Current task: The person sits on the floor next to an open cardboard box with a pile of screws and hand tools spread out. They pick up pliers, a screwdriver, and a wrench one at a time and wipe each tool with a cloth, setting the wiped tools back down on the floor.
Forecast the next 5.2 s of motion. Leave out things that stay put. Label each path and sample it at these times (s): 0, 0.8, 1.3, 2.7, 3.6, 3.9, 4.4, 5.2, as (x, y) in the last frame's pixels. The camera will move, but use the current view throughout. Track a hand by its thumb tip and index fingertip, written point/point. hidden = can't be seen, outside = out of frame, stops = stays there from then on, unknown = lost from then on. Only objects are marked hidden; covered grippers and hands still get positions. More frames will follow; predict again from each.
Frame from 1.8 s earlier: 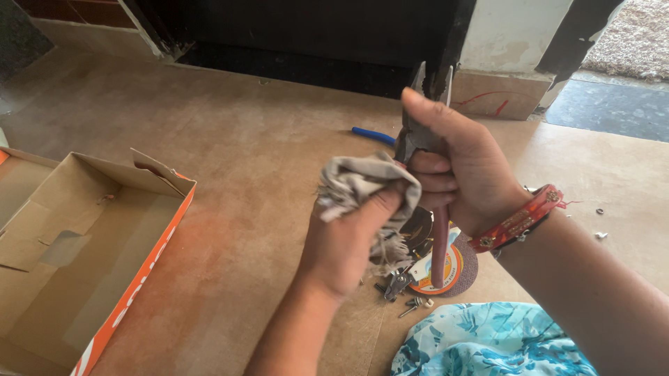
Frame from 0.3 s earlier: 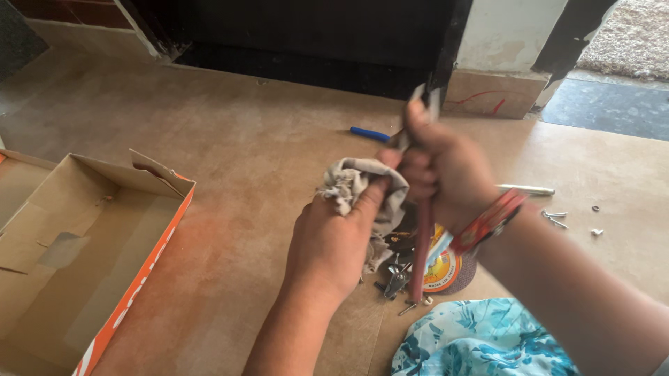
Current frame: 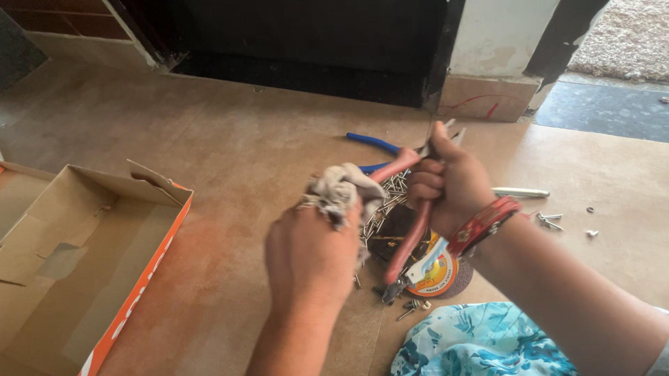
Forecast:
pink-handled pliers: (416, 170) (407, 210) (414, 175) (384, 196) (401, 243) (343, 211) (366, 204) (378, 252)
beige cloth rag: (343, 193) (365, 203) (365, 203) (304, 167) (351, 174) (280, 167) (327, 176) (333, 179)
left hand: (352, 194)/(337, 208) (377, 193)/(368, 207) (379, 197)/(369, 212) (350, 167)/(284, 126) (373, 177)/(335, 129) (305, 161)/(271, 126) (345, 185)/(313, 140) (355, 200)/(338, 165)
right hand: (443, 121)/(420, 150) (402, 149)/(403, 175) (422, 124)/(420, 151) (368, 189)/(347, 173) (349, 197)/(337, 199) (339, 222)/(327, 221) (347, 214)/(337, 210) (360, 217)/(356, 198)

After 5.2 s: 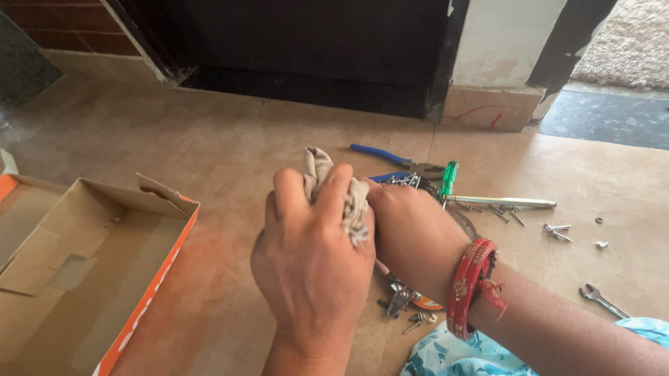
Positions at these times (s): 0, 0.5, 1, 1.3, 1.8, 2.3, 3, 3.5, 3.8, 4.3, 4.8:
pink-handled pliers: (380, 265) (357, 219) (370, 245) (370, 245) (360, 216) (402, 187) (415, 147) (449, 126) (426, 134) (411, 154) (445, 153)
beige cloth rag: (334, 193) (257, 185) (315, 204) (297, 194) (325, 225) (356, 178) (370, 208) (367, 224) (336, 211) (303, 206) (370, 208)
left hand: (357, 213)/(339, 179) (265, 158)/(245, 149) (301, 177)/(311, 151) (280, 176)/(281, 137) (328, 211)/(337, 200) (367, 200)/(337, 141) (390, 208)/(352, 178) (385, 239)/(371, 205) (354, 218)/(338, 189) (338, 188)/(332, 169) (389, 230)/(388, 179)
right hand: (362, 230)/(358, 211) (336, 228)/(339, 217) (349, 204)/(359, 220) (340, 209)/(344, 225) (352, 183)/(358, 188) (382, 156)/(371, 148) (419, 94)/(403, 99) (480, 65)/(463, 80) (451, 95)/(433, 109) (418, 113)/(408, 142) (451, 151)/(426, 125)

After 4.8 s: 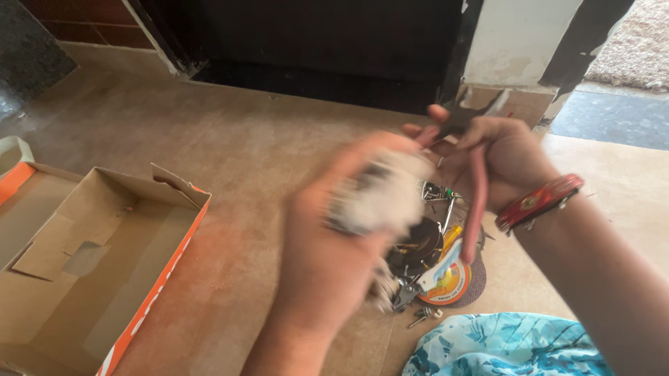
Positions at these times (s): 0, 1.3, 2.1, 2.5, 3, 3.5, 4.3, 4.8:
pink-handled pliers: (457, 146) (391, 201) (412, 180) (384, 184) (375, 193) (340, 229) (335, 239) (340, 238)
beige cloth rag: (382, 196) (334, 178) (350, 190) (305, 186) (296, 176) (294, 183) (233, 178) (289, 171)
left hand: (399, 218)/(400, 168) (345, 208)/(350, 167) (371, 191)/(371, 179) (336, 184)/(316, 136) (336, 161)/(306, 129) (307, 152)/(317, 168) (256, 166)/(240, 157) (321, 150)/(279, 124)
right hand: (463, 145)/(438, 118) (399, 144)/(355, 147) (409, 126)/(386, 147) (393, 144)/(388, 165) (372, 176)/(371, 194) (331, 242)/(332, 254) (336, 262)/(339, 253) (338, 234)/(334, 237)

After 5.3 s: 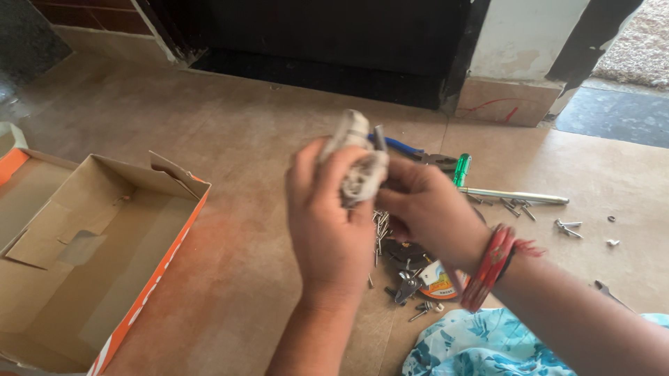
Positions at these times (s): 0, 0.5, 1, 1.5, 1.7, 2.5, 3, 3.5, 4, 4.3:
pink-handled pliers: (382, 193) (389, 187) (360, 203) (388, 182) (395, 173) (398, 180) (393, 178) (387, 176) (385, 172) (457, 140)
beige cloth rag: (355, 162) (360, 178) (306, 179) (336, 180) (346, 186) (373, 189) (350, 194) (296, 193) (305, 190) (275, 190)
left hand: (375, 176)/(365, 148) (371, 196)/(355, 167) (323, 178)/(331, 177) (379, 185)/(369, 165) (371, 215)/(360, 165) (361, 206)/(361, 196) (348, 202)/(344, 190) (310, 183)/(320, 183) (335, 215)/(348, 178) (308, 208)/(297, 195)
right hand: (368, 192)/(357, 187) (375, 180)/(359, 165) (358, 176)/(353, 181) (386, 135)/(387, 150) (388, 137)/(391, 155) (391, 152)/(369, 163) (396, 145)/(388, 159) (397, 143)/(406, 163) (394, 139)/(400, 161) (469, 94)/(445, 119)

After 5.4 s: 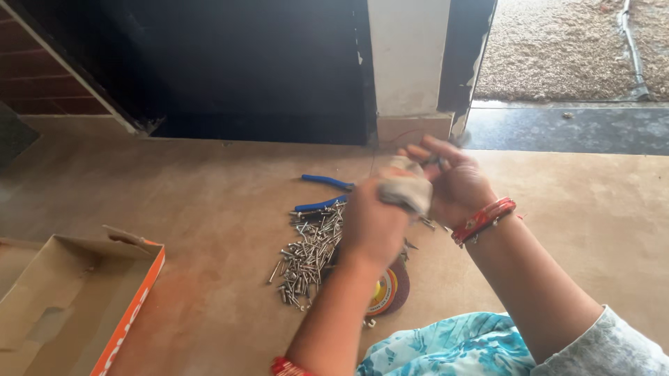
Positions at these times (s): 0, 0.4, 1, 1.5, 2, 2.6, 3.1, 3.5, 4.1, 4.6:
pink-handled pliers: (431, 167) (366, 198) (351, 201) (259, 281) (222, 310) (232, 323) (227, 321) stops
beige cloth rag: (405, 188) (333, 196) (273, 221) (239, 281) (203, 320) (226, 332) (214, 328) (226, 296) (274, 259) (281, 246)
left hand: (420, 200)/(419, 180) (352, 214)/(347, 191) (292, 254)/(285, 235) (243, 298)/(240, 279) (214, 311)/(209, 316) (224, 316)/(215, 333) (222, 326)/(202, 325) (233, 305)/(219, 289) (291, 265)/(265, 244) (297, 255)/(273, 229)
right hand: (429, 142)/(412, 150) (358, 157)/(355, 168) (362, 163)/(359, 183) (259, 234)/(264, 251) (246, 333)/(245, 314) (253, 366)/(257, 331) (255, 358)/(248, 321) (314, 267)/(311, 254) (374, 198)/(374, 185) (371, 203)/(364, 189)

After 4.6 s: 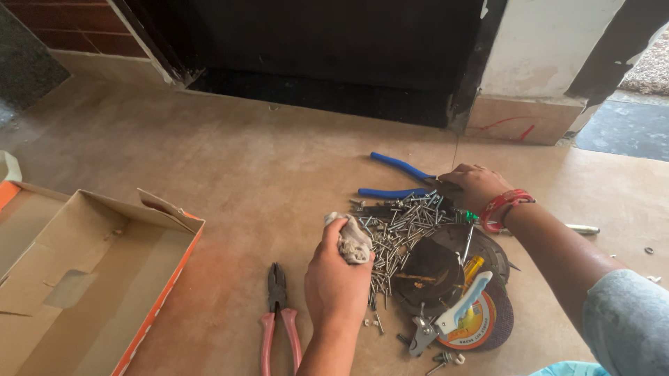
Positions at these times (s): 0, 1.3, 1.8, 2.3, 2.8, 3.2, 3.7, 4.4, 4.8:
beige cloth rag: (351, 239) (342, 233) (335, 246) (370, 237) (341, 230) (314, 213) (321, 194) (399, 218) (334, 220)
blue-handled pliers: (418, 183) (404, 172) (373, 233) (416, 250) (412, 265) (414, 247) (419, 246) (434, 216) (403, 240)
left hand: (371, 253)/(343, 216) (367, 243)/(335, 214) (354, 224)/(344, 214) (402, 234)/(383, 208) (380, 224)/(354, 201) (352, 206)/(297, 175) (360, 205)/(346, 179) (422, 220)/(384, 172) (356, 215)/(329, 193)
right hand: (449, 197)/(440, 178) (439, 180)/(437, 175) (424, 255)/(421, 237) (422, 217)/(415, 226) (418, 249)/(395, 247) (406, 245)/(400, 236) (410, 243)/(412, 242) (421, 213)/(418, 214) (389, 261)/(396, 255)

